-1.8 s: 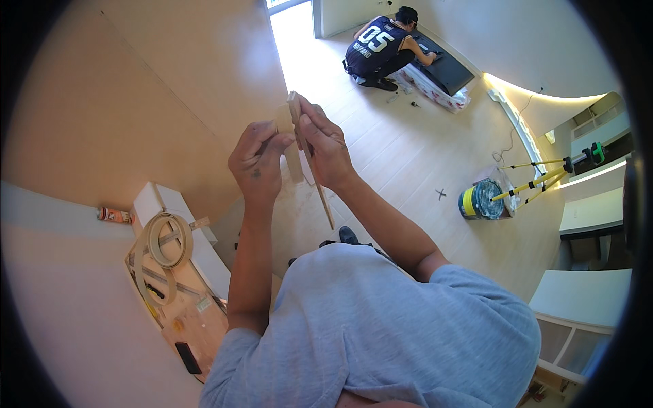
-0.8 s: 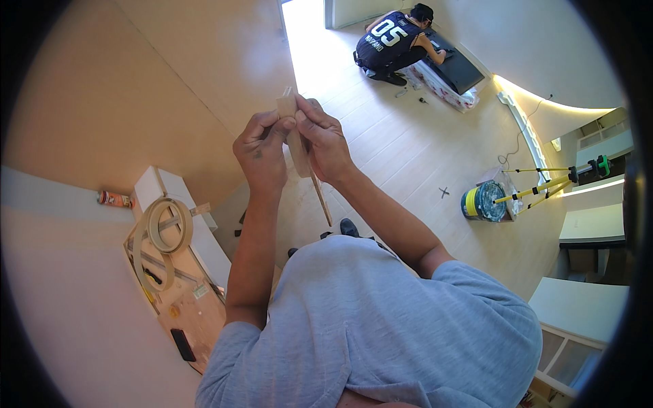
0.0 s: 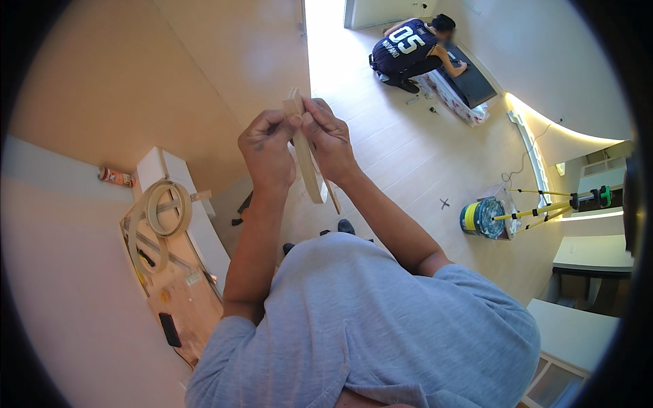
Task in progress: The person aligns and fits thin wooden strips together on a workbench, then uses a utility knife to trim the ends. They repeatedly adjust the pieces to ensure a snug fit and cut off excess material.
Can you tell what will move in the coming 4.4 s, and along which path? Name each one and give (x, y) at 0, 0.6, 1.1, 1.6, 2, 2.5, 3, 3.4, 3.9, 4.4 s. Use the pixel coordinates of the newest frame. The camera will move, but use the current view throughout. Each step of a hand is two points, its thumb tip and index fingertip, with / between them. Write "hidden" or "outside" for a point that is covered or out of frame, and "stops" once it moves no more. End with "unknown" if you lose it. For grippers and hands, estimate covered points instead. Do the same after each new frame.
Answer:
long thin wooden strip with edge banding: (311, 168) (304, 164) (292, 152) (287, 157) (306, 162) (308, 163) (310, 155) (289, 124) (290, 122) (293, 126)
left hand: (294, 118)/(292, 116) (282, 117)/(281, 114) (271, 122)/(268, 121) (269, 122)/(268, 124) (274, 112)/(267, 110) (285, 105)/(281, 95) (279, 108)/(272, 93) (302, 136)/(282, 112) (289, 137)/(277, 113) (288, 139)/(283, 121)
right hand: (302, 117)/(292, 98) (295, 116)/(286, 93) (281, 129)/(279, 98) (280, 133)/(275, 99) (286, 126)/(278, 97) (292, 131)/(283, 107) (292, 90)/(293, 71) (332, 24)/(329, 13) (359, 18)/(363, 5) (361, 22)/(360, 12)

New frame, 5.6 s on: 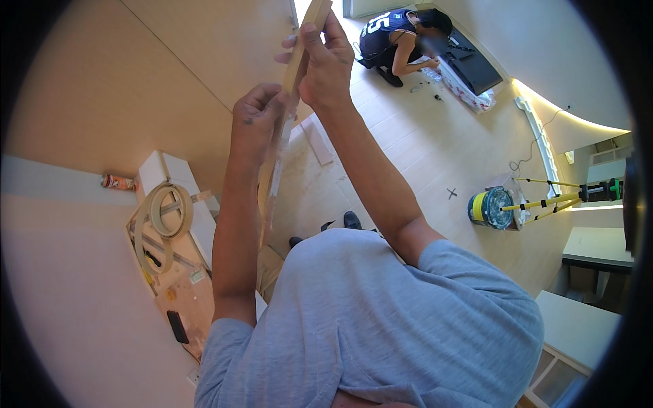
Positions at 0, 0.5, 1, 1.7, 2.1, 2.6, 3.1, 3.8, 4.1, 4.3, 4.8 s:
long thin wooden strip with edge banding: (279, 143) (274, 132) (282, 127) (298, 129) (301, 133) (303, 135) (304, 140) (316, 140) (327, 135) (327, 136) (322, 105)
left hand: (285, 92)/(289, 89) (278, 89)/(282, 75) (287, 90)/(282, 77) (298, 108)/(290, 89) (297, 114)/(294, 92) (301, 116)/(298, 90) (307, 113)/(300, 88) (309, 105)/(306, 85) (319, 94)/(315, 80) (319, 95)/(314, 80) (325, 91)/(300, 66)
right hand: (304, 26)/(309, 10) (279, 59)/(284, 31) (291, 57)/(286, 43) (340, 28)/(336, 18) (337, 32)/(342, 15) (343, 33)/(349, 17) (360, 27)/(352, 22) (351, 58)/(344, 63) (356, 58)/(349, 67) (353, 56)/(348, 63) (351, 60)/(351, 46)

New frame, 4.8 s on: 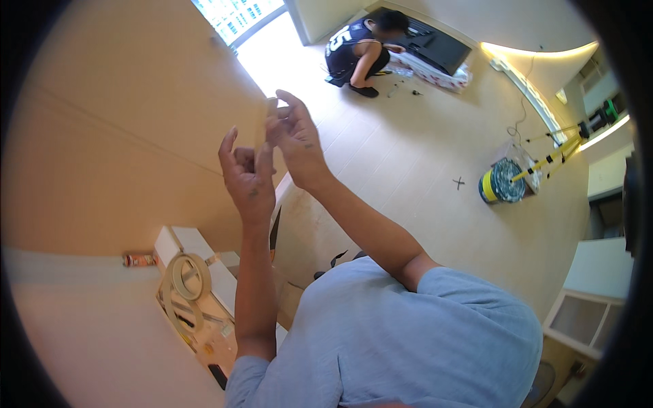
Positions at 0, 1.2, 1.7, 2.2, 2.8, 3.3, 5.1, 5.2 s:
long thin wooden strip with edge banding: (265, 163) (275, 160) (277, 182) (269, 174) (276, 174) (271, 189) (260, 187) (261, 182)
left hand: (265, 148)/(239, 133) (273, 149)/(256, 136) (276, 152)/(266, 129) (269, 167)/(279, 158) (274, 170)/(277, 155) (278, 194)/(273, 183) (265, 189)/(261, 177) (264, 199)/(256, 185)
right hand: (269, 116)/(271, 99) (273, 117)/(273, 102) (277, 107)/(277, 92) (276, 92)/(273, 94) (292, 97)/(289, 90) (304, 85)/(299, 81) (265, 130)/(269, 109) (279, 107)/(285, 89)

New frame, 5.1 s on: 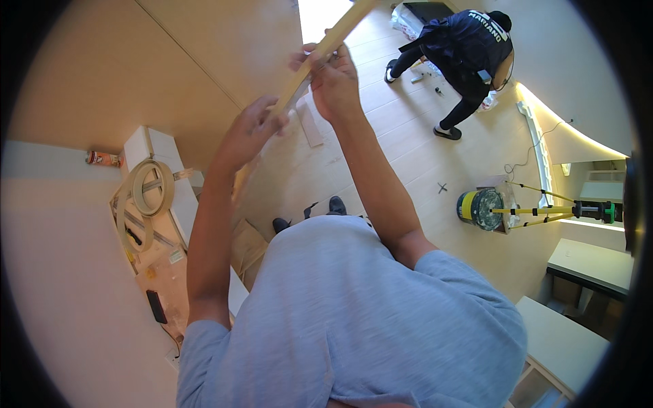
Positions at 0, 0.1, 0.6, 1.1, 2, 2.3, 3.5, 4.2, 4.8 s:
long thin wooden strip with edge banding: (278, 110) (282, 105) (282, 93) (281, 91) (272, 84) (274, 87) (284, 97) (281, 97) (284, 105)
left hand: (283, 115)/(280, 102) (276, 126)/(271, 108) (274, 117)/(260, 91) (269, 120)/(256, 103) (263, 98)/(254, 87) (263, 104)/(243, 81) (274, 115)/(272, 103) (265, 117)/(268, 107) (271, 124)/(257, 100)
right hand: (315, 52)/(325, 35) (342, 37)/(352, 24) (335, 45)/(317, 44) (325, 50)/(305, 43) (320, 78)/(322, 61) (321, 78)/(311, 78) (300, 79)/(294, 66) (321, 70)/(301, 61) (313, 72)/(312, 64)

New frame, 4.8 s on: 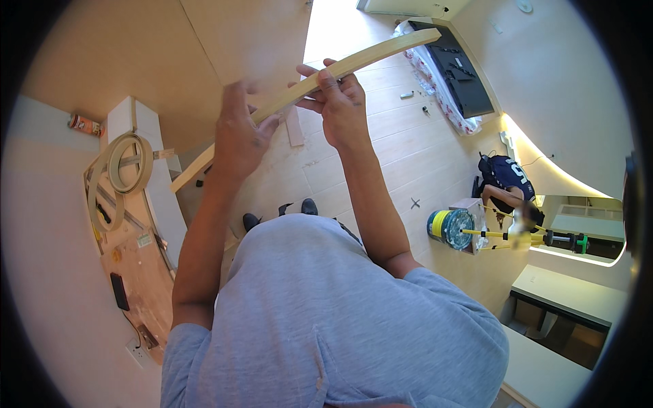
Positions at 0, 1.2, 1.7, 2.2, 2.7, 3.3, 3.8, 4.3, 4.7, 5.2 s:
long thin wooden strip with edge banding: (289, 97) (255, 110) (253, 105) (252, 118) (254, 115) (257, 125) (257, 132) (255, 126) stops
left hand: (272, 115)/(263, 87) (243, 126)/(236, 112) (231, 125)/(227, 111) (236, 133)/(232, 119) (209, 137)/(211, 113) (198, 144)/(202, 134) (190, 147)/(196, 141) (191, 161)/(198, 137) (202, 162)/(204, 140) (199, 160)/(193, 124)
right hand: (326, 70)/(324, 62) (279, 90)/(293, 80) (287, 104)/(287, 98) (269, 118)/(264, 113) (278, 112)/(277, 108) (242, 139)/(229, 125) (238, 149)/(226, 132) (240, 142)/(232, 125) (227, 152)/(222, 136) (231, 145)/(227, 129)

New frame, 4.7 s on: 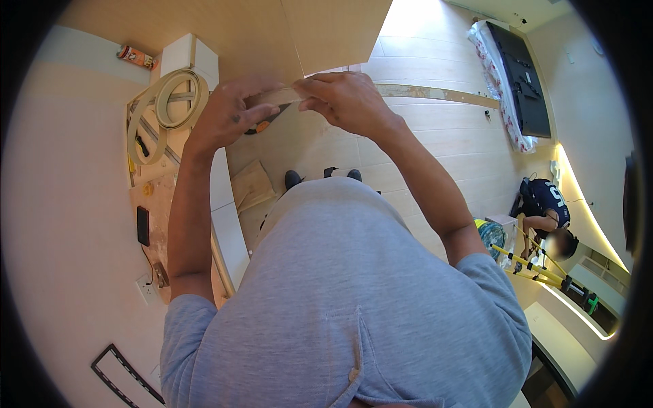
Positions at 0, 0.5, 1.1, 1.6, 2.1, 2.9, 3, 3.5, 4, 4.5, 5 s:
long thin wooden strip with edge banding: (342, 91) (340, 86) (340, 93) (342, 101) (361, 105) (305, 107) (273, 125) (196, 227) (197, 249) (203, 236) (202, 229)
left hand: (271, 110)/(277, 87) (268, 107)/(268, 68) (270, 112)/(258, 71) (265, 98)/(262, 79) (272, 112)/(261, 78) (217, 168)/(197, 152) (208, 202)/(188, 191) (209, 290)/(201, 290) (211, 271)/(203, 268) (218, 291)/(213, 289) (223, 287)/(214, 281)
right hand: (301, 106)/(298, 88) (307, 99)/(305, 81) (308, 109)/(297, 87) (309, 115)/(292, 96) (311, 123)/(287, 108) (304, 117)/(298, 106) (273, 136)/(267, 128) (195, 232)/(194, 230) (200, 245)/(196, 246) (195, 227)/(194, 230) (196, 216)/(194, 219)

